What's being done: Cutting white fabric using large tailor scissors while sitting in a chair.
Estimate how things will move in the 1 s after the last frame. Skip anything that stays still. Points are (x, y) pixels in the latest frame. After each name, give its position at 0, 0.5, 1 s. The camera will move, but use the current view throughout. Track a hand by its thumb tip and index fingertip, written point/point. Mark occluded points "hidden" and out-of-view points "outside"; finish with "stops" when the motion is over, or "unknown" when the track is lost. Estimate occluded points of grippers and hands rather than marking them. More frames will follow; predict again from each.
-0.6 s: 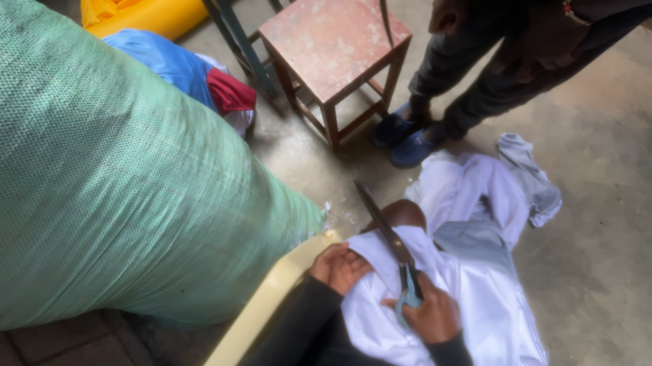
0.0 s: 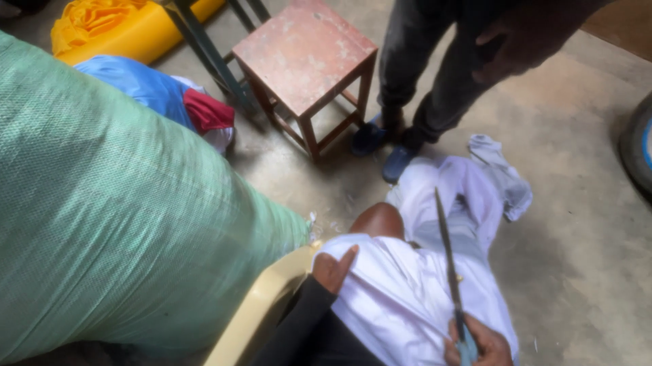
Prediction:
large tailor scissors: (454, 285) (406, 291) (412, 261)
white fabric: (418, 290) (431, 294) (432, 286)
left hand: (356, 248)/(329, 268) (357, 231)/(374, 225) (374, 269)/(378, 268)
right hand: (444, 340)/(453, 343) (386, 342)/(404, 347) (395, 310)/(409, 316)

